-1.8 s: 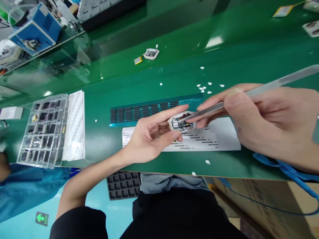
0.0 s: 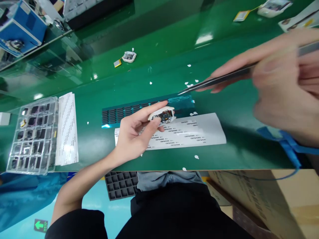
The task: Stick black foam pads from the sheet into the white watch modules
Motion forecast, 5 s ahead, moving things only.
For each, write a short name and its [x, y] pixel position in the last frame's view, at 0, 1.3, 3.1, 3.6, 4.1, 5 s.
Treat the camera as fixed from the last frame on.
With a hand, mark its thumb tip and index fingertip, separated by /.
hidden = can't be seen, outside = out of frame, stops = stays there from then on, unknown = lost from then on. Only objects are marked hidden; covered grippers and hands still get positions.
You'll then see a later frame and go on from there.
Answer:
white watch module with battery: [163, 116] [176, 131] [143, 107] [145, 108] [142, 105] [139, 98]
metal tweezers: [244, 70] [240, 82] [194, 142] [193, 141] [192, 140] [197, 139]
left hand: [164, 118]/[171, 108] [170, 126]/[176, 124] [152, 108]/[136, 117] [158, 109]/[138, 117] [156, 104]/[145, 97] [149, 101]/[135, 91]
right hand: [240, 60]/[212, 95] [205, 91]/[188, 92] [188, 142]/[166, 133] unknown

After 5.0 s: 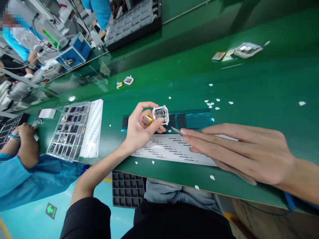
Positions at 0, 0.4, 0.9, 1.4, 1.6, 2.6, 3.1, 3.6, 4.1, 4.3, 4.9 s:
white watch module with battery: [160, 115] [108, 87] [105, 90] [105, 90] [105, 90] [105, 90] [105, 90] [105, 90] hidden hidden hidden
white watch module with battery: [129, 80] [129, 80] [128, 87] [191, 133] [193, 145] [178, 135] [181, 138] [184, 139] stops
metal tweezers: [212, 157] [206, 166] [218, 176] [236, 148] [223, 164] [204, 148] [223, 149] [226, 140] [221, 153] [218, 152] [214, 152]
left hand: [167, 115]/[155, 105] [116, 81]/[112, 82] [131, 83]/[127, 82] [192, 124]/[186, 118] [195, 138]/[194, 135] [183, 129]/[186, 126] [186, 130]/[185, 126] [188, 132]/[188, 129] [186, 130]/[187, 128] stops
right hand: [201, 143]/[183, 140] [202, 150]/[183, 151] [203, 158]/[191, 159] [209, 134]/[215, 143] [197, 139]/[202, 144] [194, 136]/[185, 132] [196, 128]/[195, 129] [211, 120]/[201, 119] [216, 127]/[193, 123] [214, 129]/[191, 127] [209, 128]/[196, 131]

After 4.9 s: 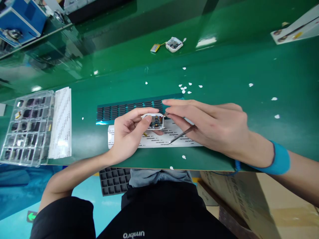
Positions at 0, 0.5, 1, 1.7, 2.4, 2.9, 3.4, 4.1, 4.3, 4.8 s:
white watch module with battery: [154, 121] [154, 120] [156, 121] [157, 124] [164, 132] [169, 142] [167, 142] [166, 140] [166, 140] [156, 123]
metal tweezers: [184, 133] [179, 138] [174, 138] [177, 137] [194, 114] [244, 91] [203, 99] [196, 100] [201, 94] [211, 77]
left hand: [156, 115]/[159, 112] [158, 115]/[161, 114] [165, 118]/[158, 115] [168, 123]/[157, 121] [181, 133]/[165, 123] [176, 146]/[184, 145] [168, 141]/[177, 141] [169, 139]/[178, 138] [167, 139]/[176, 138] [166, 126]/[165, 119]
right hand: [180, 111]/[169, 115] [177, 114]/[164, 118] [176, 113]/[166, 117] [176, 121]/[167, 126] [162, 126]/[173, 129] [219, 59]/[201, 108] [187, 102]/[197, 118] [179, 96]/[189, 114] [184, 88]/[193, 109] [197, 74]/[195, 95]

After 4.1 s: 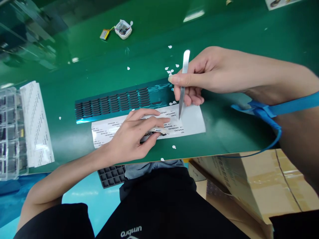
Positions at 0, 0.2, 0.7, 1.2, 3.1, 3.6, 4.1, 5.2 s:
white watch module with battery: [155, 133] [154, 133] [141, 116] [149, 119] [145, 112] [156, 117] [160, 119] [118, 86]
metal tweezers: [183, 84] [187, 77] [198, 48] [179, 73] [202, 70] [200, 74] [198, 78] [170, 119]
small white sticker: hidden hidden [156, 107] [140, 118] hidden hidden hidden hidden
black foam pad: hidden hidden hidden hidden hidden hidden [158, 82] [126, 95]
left hand: [157, 131]/[166, 128] [155, 131]/[164, 129] [152, 118]/[150, 110] [156, 130]/[153, 110] [146, 107]/[144, 106] [147, 116]/[153, 110] [151, 113]/[156, 112] [123, 88]/[117, 91]
right hand: [164, 82]/[176, 102] [167, 71]/[180, 96] [178, 43]/[180, 77] [153, 75]/[160, 102] [242, 39]/[196, 72] unknown

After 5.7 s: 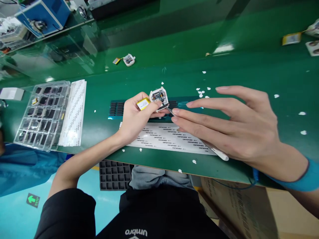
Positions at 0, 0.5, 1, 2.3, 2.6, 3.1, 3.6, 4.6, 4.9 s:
white watch module with battery: [159, 99] [159, 101] [159, 95] [134, 48] stops
white watch module with battery: [129, 60] [129, 60] [129, 60] hidden [114, 63] [114, 66] [179, 116] [167, 123] [169, 124]
metal tweezers: [197, 134] [193, 138] [196, 128] [197, 125] [197, 127] [201, 134] [214, 127] [194, 127] [190, 127]
left hand: [162, 100]/[151, 106] [163, 102]/[150, 108] [162, 98]/[155, 97] [128, 52]/[127, 48] [113, 62]/[112, 62] [117, 63]/[110, 59] [188, 114]/[180, 101] [174, 122]/[178, 120] [175, 125]/[179, 123]
right hand: [182, 119]/[174, 126] [181, 124]/[168, 130] [183, 125]/[167, 119] [183, 121]/[174, 115] [184, 124]/[174, 118] [183, 124]/[178, 118] [187, 120]/[192, 102] unknown

